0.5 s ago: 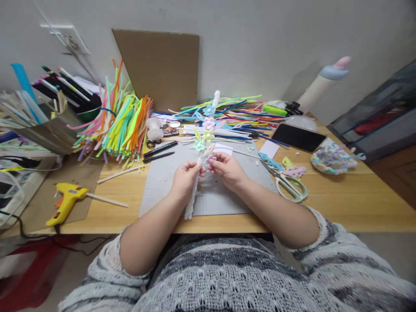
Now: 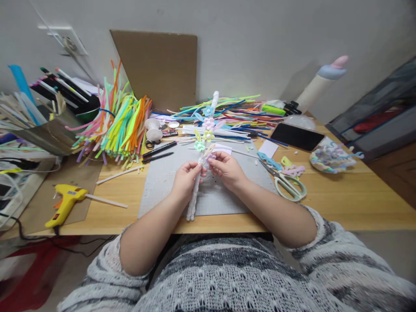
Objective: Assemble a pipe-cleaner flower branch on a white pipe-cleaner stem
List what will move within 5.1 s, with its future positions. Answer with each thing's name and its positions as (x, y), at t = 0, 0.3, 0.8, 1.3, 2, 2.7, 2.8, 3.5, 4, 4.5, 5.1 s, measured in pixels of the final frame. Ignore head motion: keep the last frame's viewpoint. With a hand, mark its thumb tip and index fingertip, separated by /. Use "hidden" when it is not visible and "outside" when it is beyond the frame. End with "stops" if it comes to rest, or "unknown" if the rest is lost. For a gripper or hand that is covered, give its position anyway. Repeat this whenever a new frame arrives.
small purple flower on a wire: (209, 160) (210, 159) (209, 158) (210, 158) (210, 159) (212, 158) (212, 158) (208, 160) (217, 149) hidden hidden
right hand: (208, 160)/(211, 158) (209, 160)/(212, 158) (208, 159)/(211, 159) (210, 158)/(214, 159) (212, 156)/(212, 155) (208, 161)/(211, 161) (208, 160)/(211, 161) (206, 161)/(209, 163) (220, 149)/(220, 153) (212, 162)/(210, 161) (210, 168)/(207, 172)

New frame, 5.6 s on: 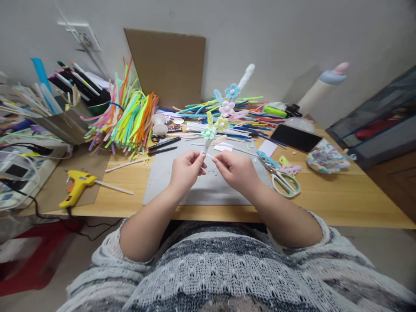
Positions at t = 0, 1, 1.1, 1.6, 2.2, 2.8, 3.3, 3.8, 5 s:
white pipe-cleaner branch with pastel flowers: (210, 138) (221, 142) (208, 130) (220, 142) (227, 166) (201, 125) (200, 126) (196, 126) (209, 138)
left hand: (207, 155)/(206, 159) (201, 165)/(202, 169) (199, 156)/(201, 159) (202, 156)/(202, 157) (202, 170)/(199, 174) (205, 143)/(204, 147) (204, 147)/(204, 146) (202, 147)/(203, 148) (209, 154)/(207, 158)
right hand: (216, 161)/(215, 165) (206, 161)/(211, 166) (206, 160)/(210, 165) (209, 164)/(212, 170) (204, 162)/(208, 163) (206, 147)/(202, 149) (206, 148)/(206, 152) (205, 157)/(201, 159) (213, 149)/(215, 149)

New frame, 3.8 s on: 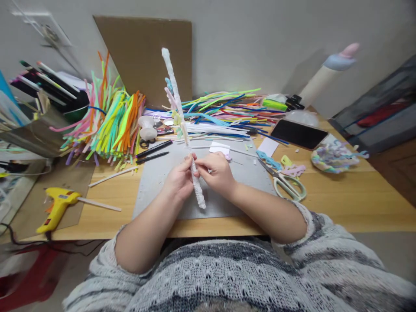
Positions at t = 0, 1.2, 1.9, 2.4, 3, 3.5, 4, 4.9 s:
white pipe-cleaner branch with pastel flowers: (185, 132) (201, 145) (199, 145) (187, 140) (175, 131) (190, 140) (194, 141) (217, 154)
small purple flower on a wire: hidden (205, 157) (205, 156) (227, 162) stops
single white pipe cleaner: (224, 147) (224, 147) (224, 147) (224, 147) (200, 142) (189, 159) (205, 160) (245, 162)
left hand: (193, 155)/(195, 157) (202, 163)/(201, 166) (202, 165)/(199, 168) (192, 158)/(189, 162) (182, 153)/(183, 156) (190, 160)/(190, 161) (196, 160)/(195, 164) (200, 170)/(201, 173)
right hand: (197, 167)/(193, 169) (206, 158)/(209, 157) (202, 162)/(205, 157) (228, 160)/(229, 159) (198, 142)/(197, 144) (200, 156)/(200, 158) (196, 153)/(199, 155) (208, 170)/(211, 174)

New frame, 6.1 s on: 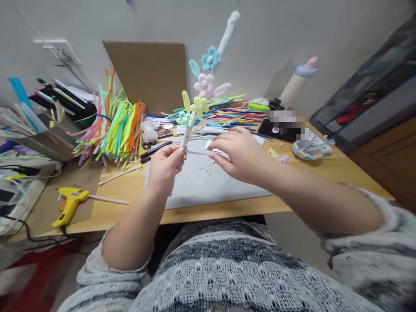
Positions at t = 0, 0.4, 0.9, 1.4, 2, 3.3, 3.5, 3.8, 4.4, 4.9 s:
white pipe-cleaner branch with pastel flowers: (190, 121) (190, 118) (210, 132) (220, 167) (201, 132) (209, 149) (213, 163) (219, 170) (180, 112) (177, 130)
single white pipe cleaner: (207, 154) (199, 144) (197, 149) (201, 160) (197, 100) (198, 152) (198, 155) (203, 146) (209, 134) (201, 146)
left hand: (187, 149)/(185, 152) (190, 147)/(190, 151) (192, 152)/(194, 150) (197, 175)/(204, 171) (190, 152)/(189, 155) (193, 158)/(196, 159) (195, 168)/(201, 166) (196, 173)/(205, 167) (182, 138)/(181, 143) (184, 150)/(183, 152)
right hand: (211, 158)/(210, 156) (198, 145)/(197, 151) (205, 158)/(202, 162) (199, 155)/(203, 155) (178, 95)/(176, 109) (205, 148)/(201, 153) (203, 153)/(201, 155) (202, 162)/(200, 161) (231, 136)/(226, 135) (223, 157)/(224, 156)

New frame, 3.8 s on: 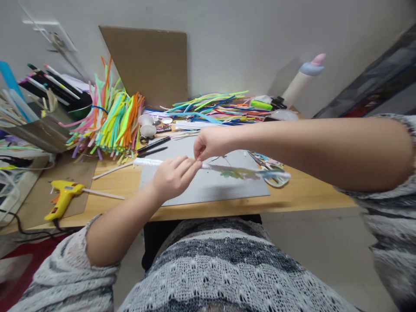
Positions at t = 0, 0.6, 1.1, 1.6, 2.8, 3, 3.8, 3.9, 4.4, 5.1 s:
white pipe-cleaner branch with pastel flowers: (218, 168) (179, 107) (176, 125) (187, 130) (189, 138) stops
small purple flower on a wire: (222, 156) (222, 156) (220, 152) (196, 136) (191, 142) stops
single white pipe cleaner: (202, 142) (209, 131) (200, 143) hidden hidden hidden hidden hidden hidden hidden
left hand: (194, 170)/(203, 165) (180, 134)/(180, 139) (182, 146)/(181, 148) (190, 151)/(186, 153) (191, 155)/(187, 157) (191, 154)/(187, 157) (190, 154)/(188, 158) (191, 154)/(188, 158) stops
right hand: (201, 160)/(198, 159) (231, 133)/(227, 133) (222, 155)/(223, 154) (198, 143)/(201, 141) (193, 144)/(196, 144) (193, 144)/(197, 144) (193, 145)/(195, 144) (193, 145)/(195, 144) (193, 145)/(196, 142) (192, 145)/(194, 148)

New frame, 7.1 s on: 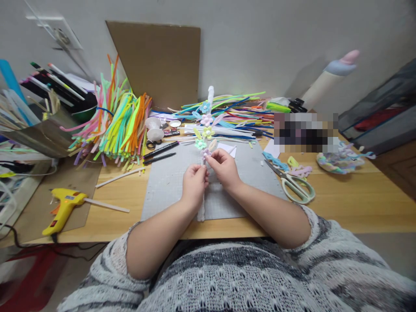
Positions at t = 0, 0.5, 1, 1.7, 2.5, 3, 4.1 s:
white pipe-cleaner branch with pastel flowers: (204, 146) (197, 139) (202, 129) (235, 166) (211, 110) (212, 123) (247, 173)
small purple flower on a wire: (206, 156) (198, 148) (201, 142) (236, 173) (199, 131) (206, 138) (246, 184)
single white pipe cleaner: hidden (224, 161) (207, 161) (222, 153) (215, 158) (211, 160) hidden
left hand: (208, 166)/(205, 170) (202, 159)/(201, 163) (198, 154)/(196, 157) (217, 170)/(219, 172) (200, 144)/(196, 153) (213, 155)/(209, 159) (221, 185)/(232, 177)
right hand: (207, 156)/(211, 160) (205, 163)/(203, 161) (211, 168)/(208, 169) (225, 143)/(231, 152) (227, 160)/(219, 166) (215, 164)/(207, 167) (226, 164)/(226, 162)

